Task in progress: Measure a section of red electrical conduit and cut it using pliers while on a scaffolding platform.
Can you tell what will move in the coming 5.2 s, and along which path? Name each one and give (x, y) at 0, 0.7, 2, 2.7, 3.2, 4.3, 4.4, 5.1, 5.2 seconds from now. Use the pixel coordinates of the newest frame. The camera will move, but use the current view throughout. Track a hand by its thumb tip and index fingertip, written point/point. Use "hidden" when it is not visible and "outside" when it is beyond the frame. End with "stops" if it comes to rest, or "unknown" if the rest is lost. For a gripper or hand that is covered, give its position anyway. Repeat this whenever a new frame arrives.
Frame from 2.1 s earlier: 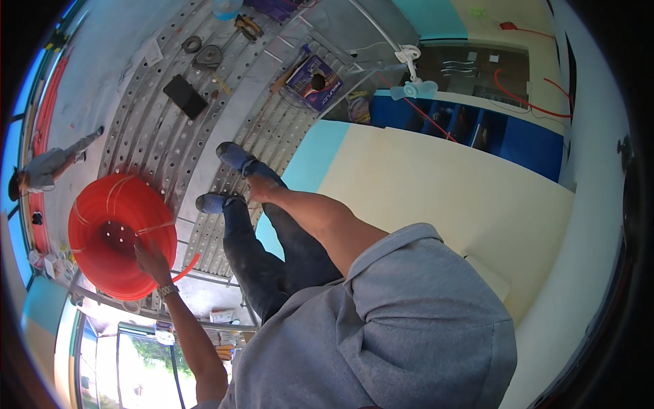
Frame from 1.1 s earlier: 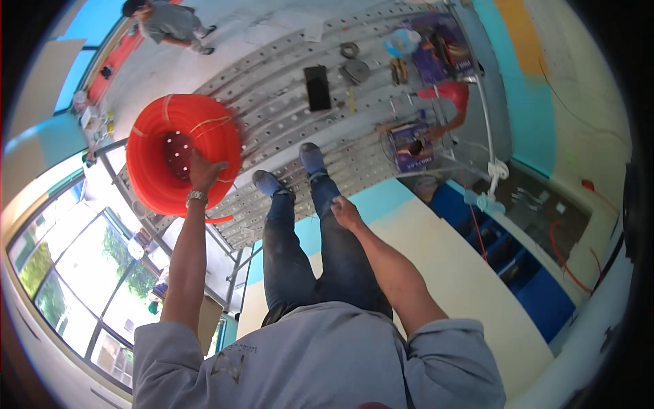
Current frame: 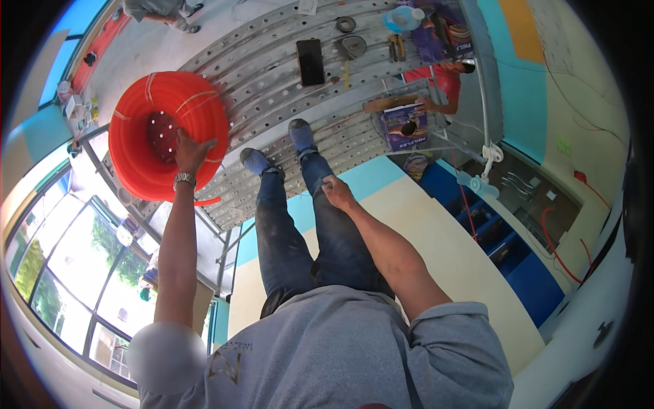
coil of red electrical conduit: (169, 136) (167, 135) (227, 138) (211, 118) (207, 121) (213, 121) stops
left hand: (214, 141)/(182, 126) (217, 138)/(180, 120) (282, 165)/(269, 148) (244, 133)/(229, 117) (197, 145)/(163, 148) (172, 166)/(162, 171) (176, 172)/(175, 174) (143, 160)/(142, 156) (138, 155)/(137, 149)
right hand: (323, 183)/(324, 180) (311, 184)/(311, 178) (303, 120)/(295, 125) (265, 104)/(281, 72) (264, 104)/(278, 68) (253, 139)/(249, 126) (254, 139)/(250, 126) (254, 138)/(250, 121) (254, 132)/(251, 107)

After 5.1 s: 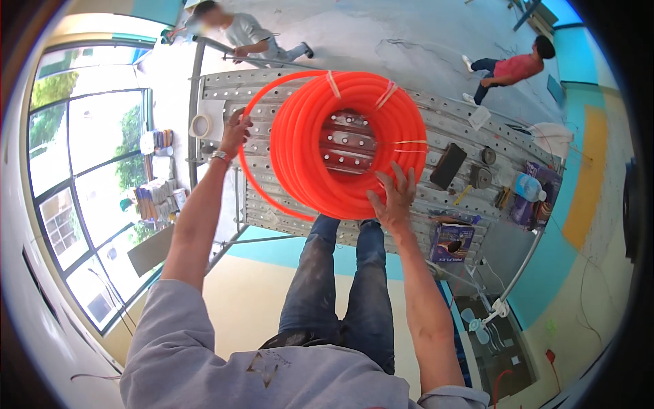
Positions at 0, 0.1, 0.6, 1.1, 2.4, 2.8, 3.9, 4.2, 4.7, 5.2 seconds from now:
left hand: (248, 114)/(248, 108) (250, 106)/(250, 99) (284, 94)/(290, 85) (280, 99)/(290, 89) (333, 113)/(329, 75) (336, 113)/(332, 75) (329, 109)/(314, 73) (326, 109)/(310, 73) (328, 111)/(312, 75) (281, 187)/(290, 180)
right hand: (373, 192)/(381, 177) (379, 188)/(393, 168) (392, 128)/(409, 98) (390, 125)/(398, 106) (403, 182)/(401, 177) (378, 224)/(374, 227) (433, 169)/(442, 157) (422, 183)/(425, 180) (436, 293)/(431, 294) (436, 298)/(440, 295)

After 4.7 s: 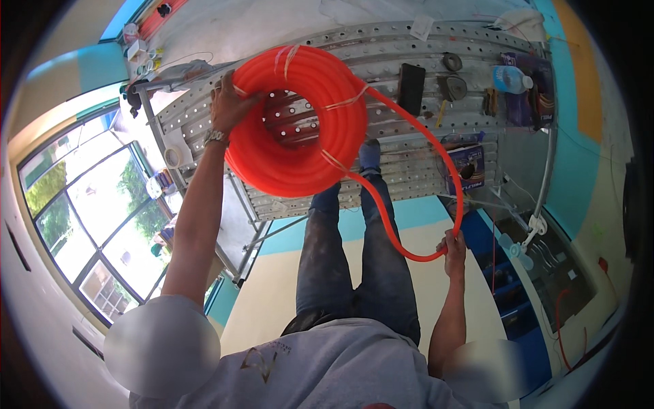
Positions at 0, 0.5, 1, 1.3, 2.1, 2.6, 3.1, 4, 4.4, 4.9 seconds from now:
left hand: (260, 92)/(231, 69) (262, 178)/(268, 168) (290, 181)/(298, 176) (281, 179)/(287, 173) (263, 190)/(270, 187) (294, 194)/(291, 185) (282, 189)/(281, 178) (283, 195)/(283, 194) (268, 197)/(264, 196) (212, 207)/(211, 208)
right hand: (453, 230)/(449, 232) (457, 235)/(461, 231) (476, 178)/(479, 170) (423, 136)/(421, 138) (445, 136)/(438, 136) (451, 122)/(448, 124) (390, 156)/(393, 151) (459, 202)/(461, 200) (436, 182)/(440, 180) (423, 149)/(425, 144)

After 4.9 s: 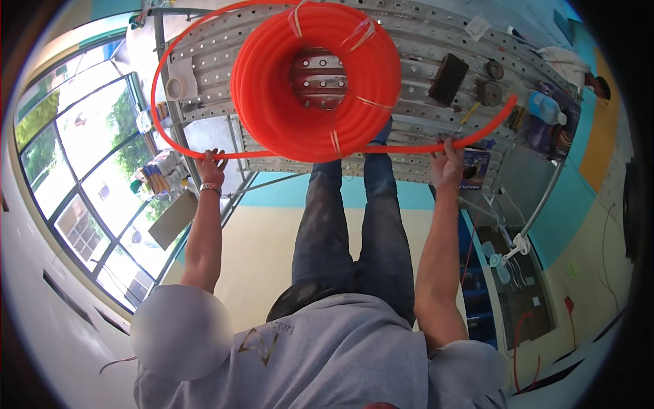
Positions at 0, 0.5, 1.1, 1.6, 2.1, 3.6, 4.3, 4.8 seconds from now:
coil of red electrical conduit: (316, 82) (317, 83) (335, 79) (322, 82) (316, 82) (317, 60) (319, 56) (328, 67)
left hand: (207, 149)/(206, 150) (270, 149)/(267, 146) (130, 165)/(124, 166) (169, 159)/(170, 161) (226, 169)/(218, 167) (301, 123)/(295, 110) (289, 103)/(303, 100) (342, 138)/(324, 105)
right hand: (445, 140)/(448, 136) (368, 149)/(368, 140) (412, 84)/(412, 78) (401, 81)/(398, 78) (398, 83)/(394, 87) (395, 145)/(402, 140) (390, 175)/(396, 170) (434, 210)/(435, 208)

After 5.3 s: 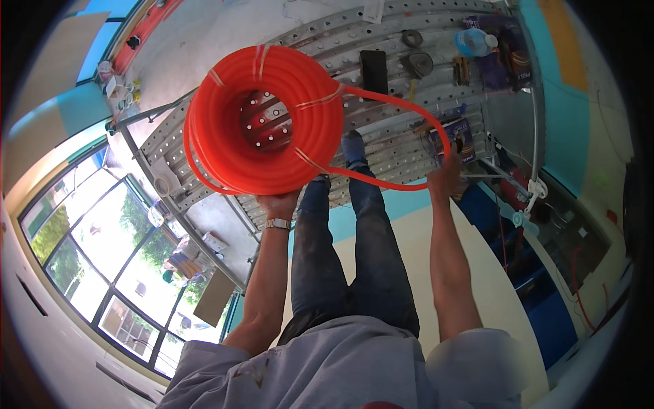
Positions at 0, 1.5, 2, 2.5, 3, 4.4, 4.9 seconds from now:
left hand: (250, 172)/(270, 152) (255, 173)/(277, 156) (256, 172)/(274, 156) (251, 178)/(270, 160) (262, 177)/(275, 158) (339, 203)/(350, 204) (342, 175)/(354, 173)
right hand: (439, 166)/(454, 144) (464, 198)/(476, 188) (358, 121)/(359, 111) (451, 282)/(458, 280) (425, 235)/(437, 217) (441, 223)/(449, 222) (383, 256)/(390, 244)

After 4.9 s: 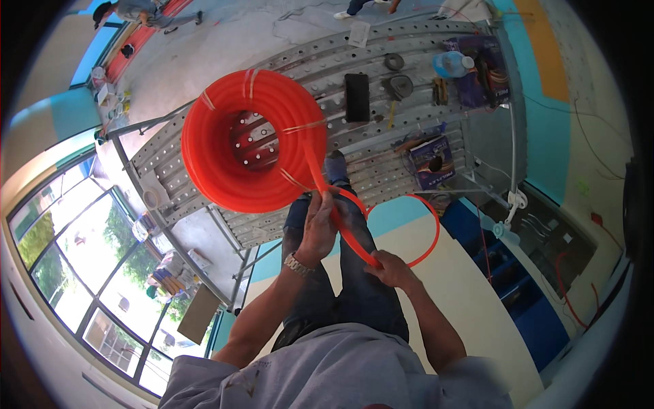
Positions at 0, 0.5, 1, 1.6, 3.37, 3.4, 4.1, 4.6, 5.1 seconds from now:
coil of red electrical conduit: (254, 141) (252, 142) (252, 143) (263, 139) (261, 140) (260, 140) (217, 163) (217, 162) (244, 148)
left hand: (326, 192)/(338, 191) (273, 186)/(288, 184) (298, 185)/(313, 179) (251, 211)/(256, 207) (228, 204)/(242, 206) (223, 206)/(238, 208) (114, 233)/(118, 231) (233, 248)/(241, 226) (150, 297)/(161, 287)
right hand: (366, 270)/(372, 259) (366, 160)/(373, 144) (348, 167)/(344, 155) (406, 218)/(408, 200) (312, 216)/(309, 205) (304, 226)/(299, 215) (256, 255)/(240, 242) (175, 262)/(176, 255) (307, 225)/(301, 215)

